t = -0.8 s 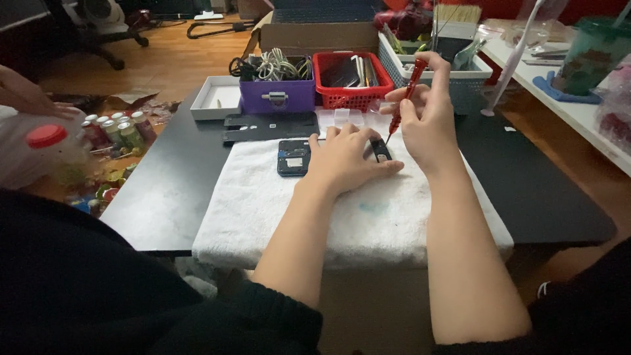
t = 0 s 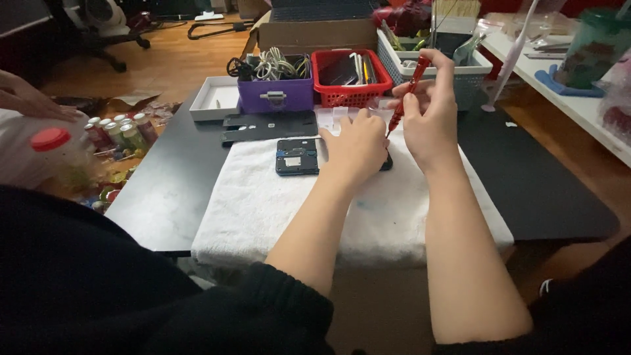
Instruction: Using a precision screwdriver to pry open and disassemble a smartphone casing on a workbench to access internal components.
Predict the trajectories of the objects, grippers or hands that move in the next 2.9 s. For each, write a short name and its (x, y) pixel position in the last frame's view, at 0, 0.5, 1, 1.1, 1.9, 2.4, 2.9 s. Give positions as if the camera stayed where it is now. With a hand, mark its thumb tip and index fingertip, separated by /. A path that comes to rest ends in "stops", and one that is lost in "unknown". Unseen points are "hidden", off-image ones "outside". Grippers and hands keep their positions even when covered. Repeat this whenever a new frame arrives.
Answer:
red precision screwdriver: (407, 95) (434, 89) (433, 91) (433, 91) (411, 96) (403, 95) (400, 92)
left hand: (381, 139)/(376, 134) (369, 146)/(376, 143) (371, 145)/(373, 145) (371, 148)/(373, 143) (362, 136)/(370, 145) stops
right hand: (410, 95)/(419, 54) (445, 84)/(461, 48) (444, 86)/(459, 51) (441, 86)/(458, 51) (413, 91)/(425, 55) (386, 97)/(409, 58) (390, 98)/(404, 56)

